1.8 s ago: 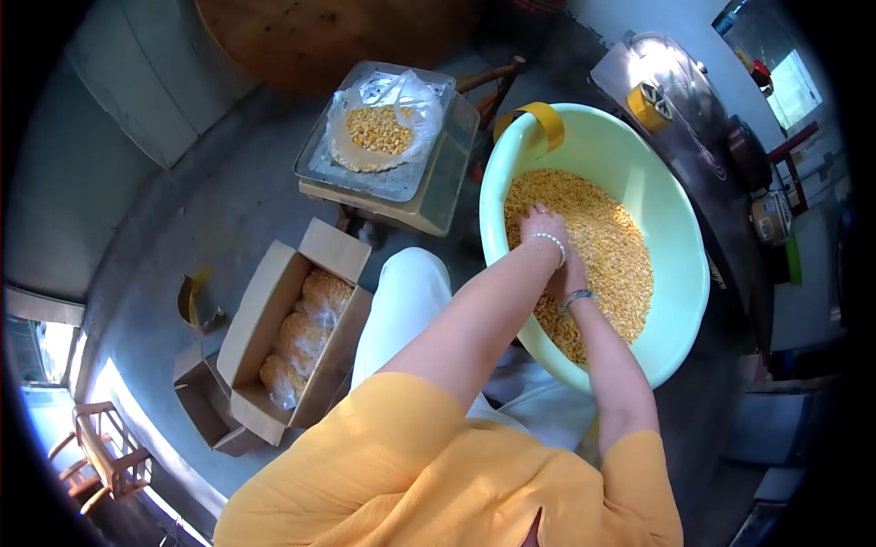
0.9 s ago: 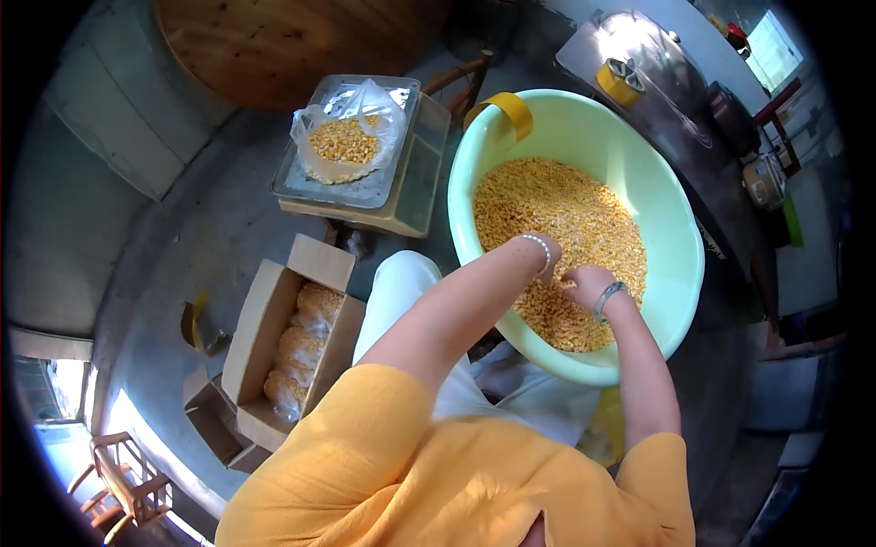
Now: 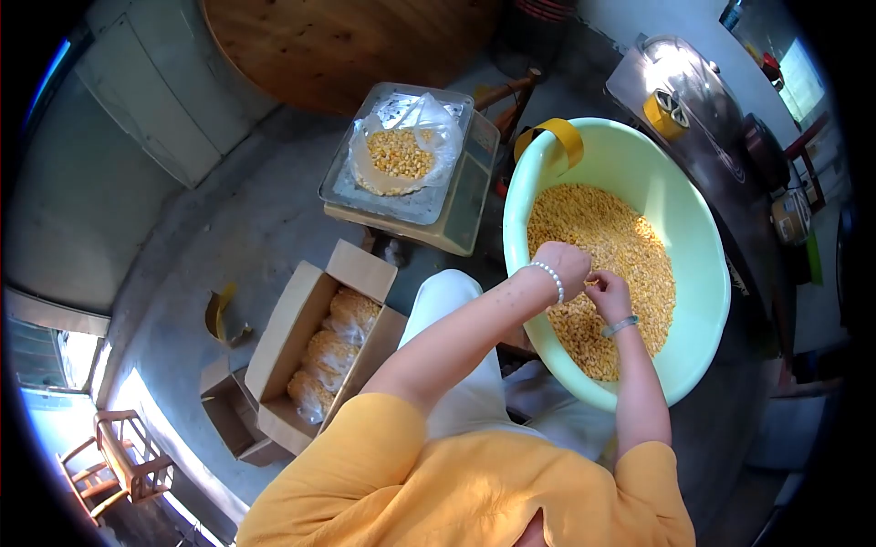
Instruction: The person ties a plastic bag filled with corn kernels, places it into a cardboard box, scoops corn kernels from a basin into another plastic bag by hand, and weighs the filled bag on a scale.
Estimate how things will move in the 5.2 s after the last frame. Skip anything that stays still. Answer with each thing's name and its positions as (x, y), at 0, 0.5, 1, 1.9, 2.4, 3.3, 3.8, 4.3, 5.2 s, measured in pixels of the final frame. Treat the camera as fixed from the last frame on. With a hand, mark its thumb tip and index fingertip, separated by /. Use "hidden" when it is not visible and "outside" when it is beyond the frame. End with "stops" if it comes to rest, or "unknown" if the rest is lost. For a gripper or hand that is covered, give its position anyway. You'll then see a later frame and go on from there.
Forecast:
left hand: (578, 287)/(572, 275) (572, 289)/(563, 275) (575, 288)/(569, 271) (397, 173)/(378, 167) (410, 151)/(395, 144) (398, 143)/(398, 142) (490, 146)/(473, 153) (559, 298)/(560, 292) (553, 295)/(552, 284)
right hand: (585, 288)/(589, 283) (583, 293)/(583, 294) (581, 295)/(581, 296) (577, 293)/(574, 294) stops

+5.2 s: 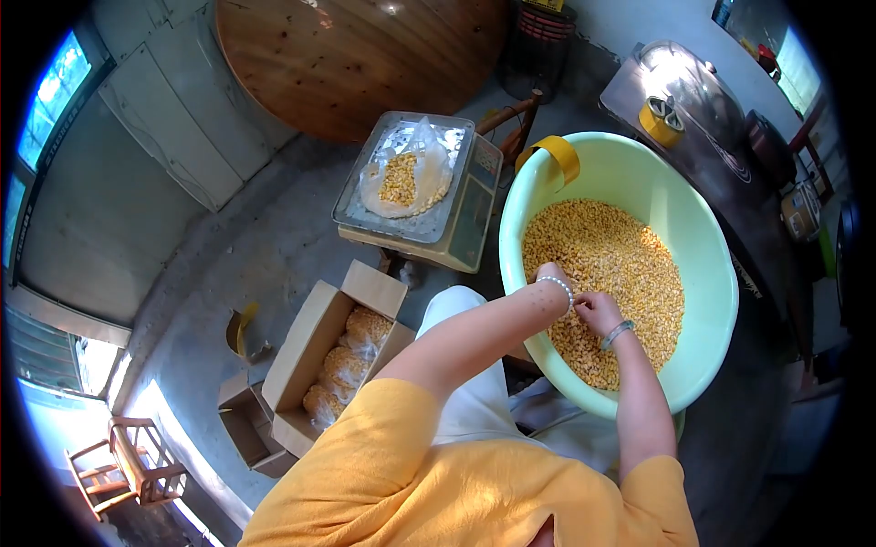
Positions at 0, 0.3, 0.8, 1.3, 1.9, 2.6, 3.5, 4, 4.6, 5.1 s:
left hand: (554, 306)/(553, 295) (549, 324)/(550, 319) (582, 258)/(573, 256) (404, 181)/(406, 181) (403, 188)/(395, 183) (398, 161)/(395, 165) (567, 284)/(567, 283) (570, 314)/(572, 309) (576, 313)/(573, 309) (577, 316)/(572, 309)

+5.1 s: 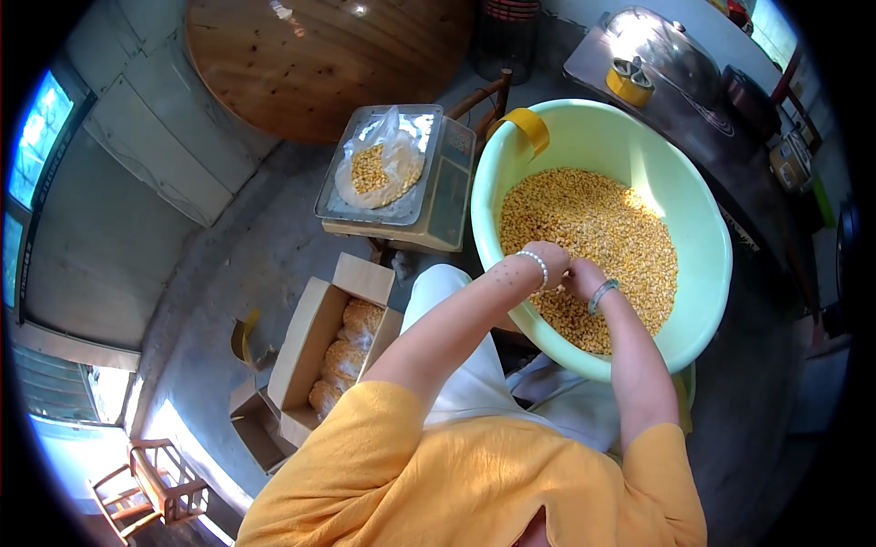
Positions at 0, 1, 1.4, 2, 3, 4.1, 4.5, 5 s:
clear plastic bag of corn kernels: (379, 167) (379, 167) (379, 167) (379, 167) (389, 169) (386, 146) (381, 153) (421, 130)
left hand: (562, 280)/(556, 275) (438, 175)/(440, 174) (375, 149)/(384, 166) (410, 135)/(395, 119) (377, 144)/(339, 136) (375, 65)/(375, 64) (355, 88)/(355, 84) (447, 25)/(442, 26)
right hand: (559, 278)/(560, 279) (559, 277)/(557, 278) (558, 277)/(556, 276) (560, 278)/(558, 277) (560, 278)/(557, 276) (560, 278)/(556, 275) (561, 275)/(559, 273) (575, 250)/(575, 250)

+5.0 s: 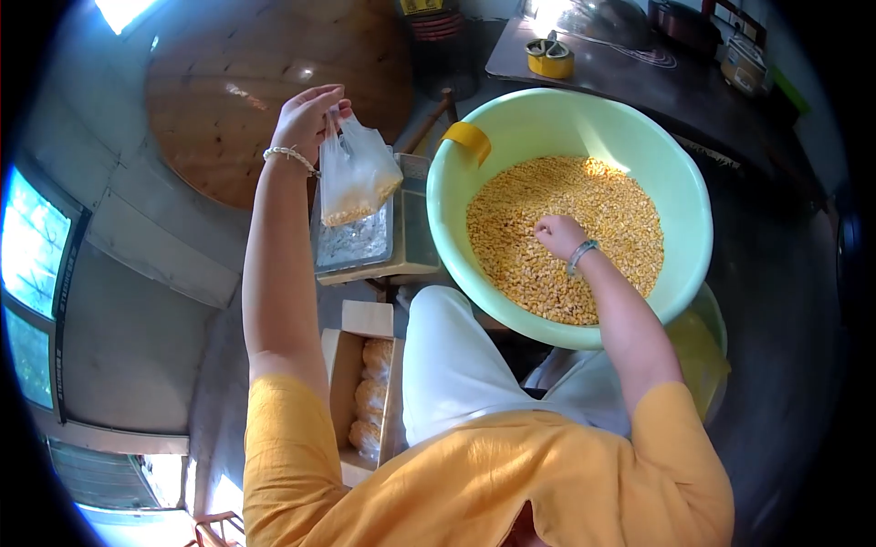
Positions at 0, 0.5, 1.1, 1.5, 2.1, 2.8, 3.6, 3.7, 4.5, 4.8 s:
clear plastic bag of corn kernels: (356, 178) (533, 188) (545, 250) (543, 250) (540, 250) (527, 254) stops
left hand: (338, 89)/(339, 89) (490, 45)/(496, 44) (554, 171)/(552, 169) (524, 191)/(495, 149) (518, 183)/(527, 196) (499, 206)/(497, 208) (552, 206)/(544, 200) (561, 210)/(556, 200) (552, 228)/(540, 189) (530, 229)/(535, 224)
right hand: (537, 234)/(539, 235) (581, 187)/(572, 155) (545, 227)/(542, 205) (562, 190)/(551, 198) (571, 185)/(562, 192) (553, 200)/(549, 213) (535, 228)/(536, 223) (530, 220)/(531, 216) (558, 188)/(544, 211) (551, 200)/(541, 218)

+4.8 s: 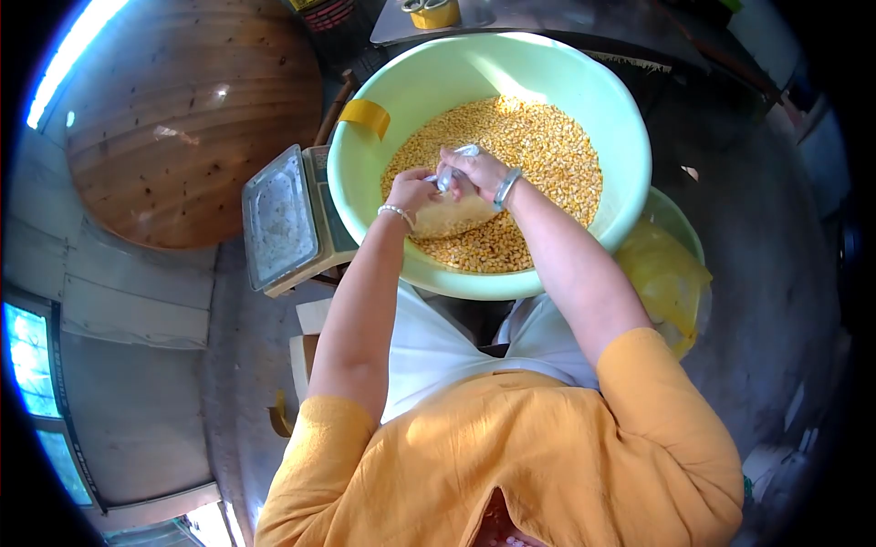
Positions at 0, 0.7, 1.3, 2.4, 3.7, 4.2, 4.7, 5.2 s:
clear plastic bag of corn kernels: (450, 211) (447, 212) (449, 206) (450, 205) (461, 219) (288, 266) (302, 397) (338, 424)
left hand: (438, 186)/(442, 179) (439, 177)/(449, 173) (414, 156)/(411, 155) (437, 147)/(438, 142) (479, 203)/(476, 200) (258, 239)/(262, 227) (281, 377)/(280, 376) (314, 421)/(313, 418)
right hand: (444, 150)/(440, 172) (442, 171)/(441, 171) (438, 155)/(434, 158) (444, 154)/(438, 159) (504, 108)/(491, 119) (494, 116)/(484, 126) (482, 128)/(475, 133) (474, 145)/(470, 148)

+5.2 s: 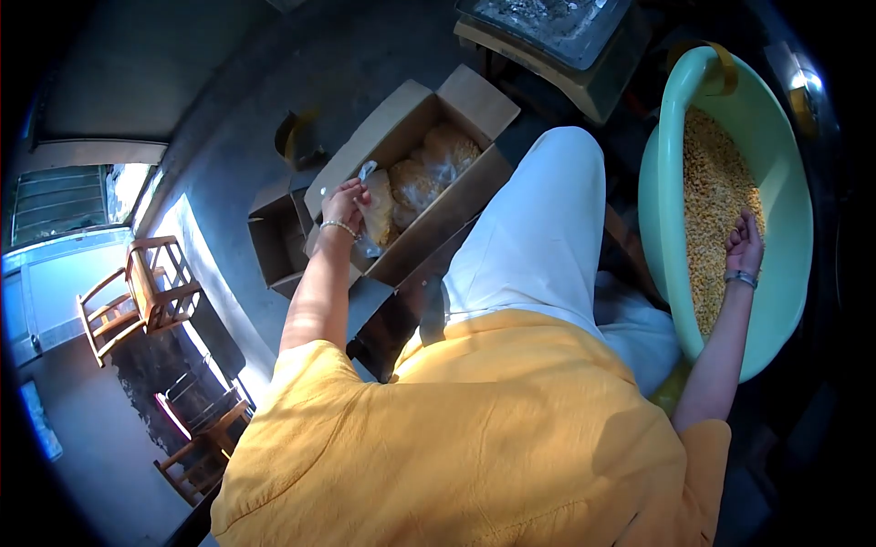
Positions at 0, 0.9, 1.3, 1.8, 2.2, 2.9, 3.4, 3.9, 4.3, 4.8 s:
left hand: (357, 184)/(357, 178) (356, 206)/(351, 200) (340, 203)/(335, 199) (359, 206)/(353, 198) (371, 199)/(373, 194) (366, 212)/(363, 205) (375, 222)/(369, 214) (353, 219)/(349, 219) (358, 219)/(357, 219) (372, 242)/(369, 240)
right hand: (752, 216)/(744, 208) (724, 210)/(715, 207) (714, 208)/(705, 206) unknown

